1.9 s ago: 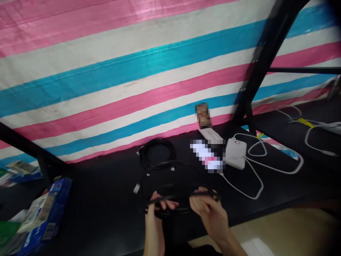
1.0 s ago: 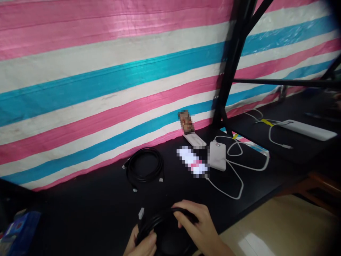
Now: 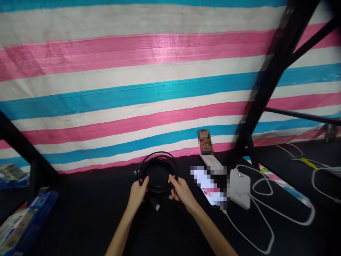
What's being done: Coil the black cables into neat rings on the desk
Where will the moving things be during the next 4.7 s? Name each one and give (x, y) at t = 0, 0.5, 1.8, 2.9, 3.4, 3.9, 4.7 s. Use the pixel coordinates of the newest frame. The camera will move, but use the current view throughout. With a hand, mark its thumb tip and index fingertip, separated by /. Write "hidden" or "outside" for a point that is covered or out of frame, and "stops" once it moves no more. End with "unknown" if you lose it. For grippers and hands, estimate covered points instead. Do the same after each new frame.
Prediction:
left hand: (150, 177)/(147, 187) (145, 177)/(145, 183) (140, 184)/(143, 186) (172, 213)/(176, 220) (181, 230)/(186, 240) unknown
right hand: (169, 174)/(168, 182) (166, 177)/(166, 173) (177, 176)/(174, 175) (177, 181)/(175, 182) (175, 170)/(174, 171) stops

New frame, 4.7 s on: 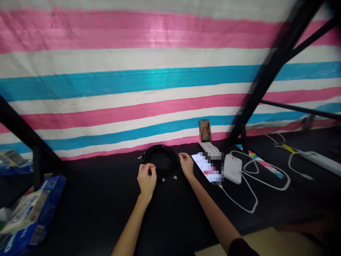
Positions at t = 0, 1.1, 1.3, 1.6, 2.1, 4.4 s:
black cable: (160, 159) (160, 159) (160, 159) (160, 159) (160, 159) (59, 149)
left hand: (151, 167)/(155, 168) (159, 172)/(162, 174) (163, 174)/(166, 178) (162, 173)/(165, 177) (162, 173)/(165, 176) (97, 160)/(97, 154)
right hand: (180, 155)/(179, 155) (180, 155)/(178, 154) (180, 155)/(178, 154) (180, 154)/(178, 154) (179, 153)/(177, 153) (166, 158)/(157, 168)

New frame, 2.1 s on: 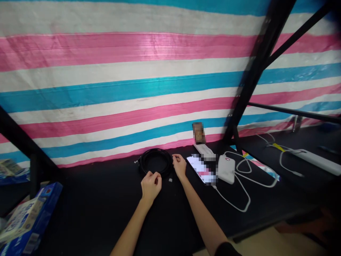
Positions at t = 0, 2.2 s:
black cable: (156, 162) (56, 154)
left hand: (157, 176)/(160, 179) (91, 163)/(91, 158)
right hand: (174, 156)/(172, 156) (161, 162)/(152, 172)

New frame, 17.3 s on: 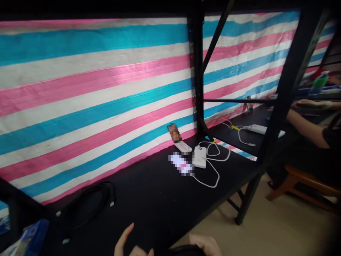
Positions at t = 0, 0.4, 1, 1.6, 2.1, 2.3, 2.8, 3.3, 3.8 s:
black cable: hidden hidden (142, 204) (143, 184) (139, 181) stops

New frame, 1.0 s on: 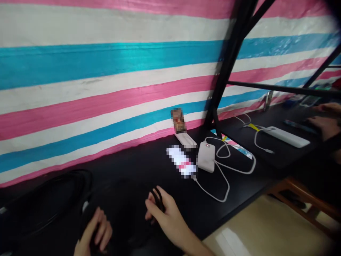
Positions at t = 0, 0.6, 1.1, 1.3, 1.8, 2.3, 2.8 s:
black cable: (124, 215) (129, 180) (125, 175) stops
left hand: (102, 202)/(98, 220) (83, 193)/(76, 186) (72, 205)/(71, 202) (62, 205)/(62, 202) (58, 211)/(61, 202) (49, 226)/(57, 217) (52, 227)/(57, 215)
right hand: (146, 200)/(149, 199) (142, 167)/(144, 159) (151, 166)/(148, 165) (152, 168)/(148, 169) (154, 185)/(149, 186) (154, 192)/(150, 192) (153, 195)/(150, 194)

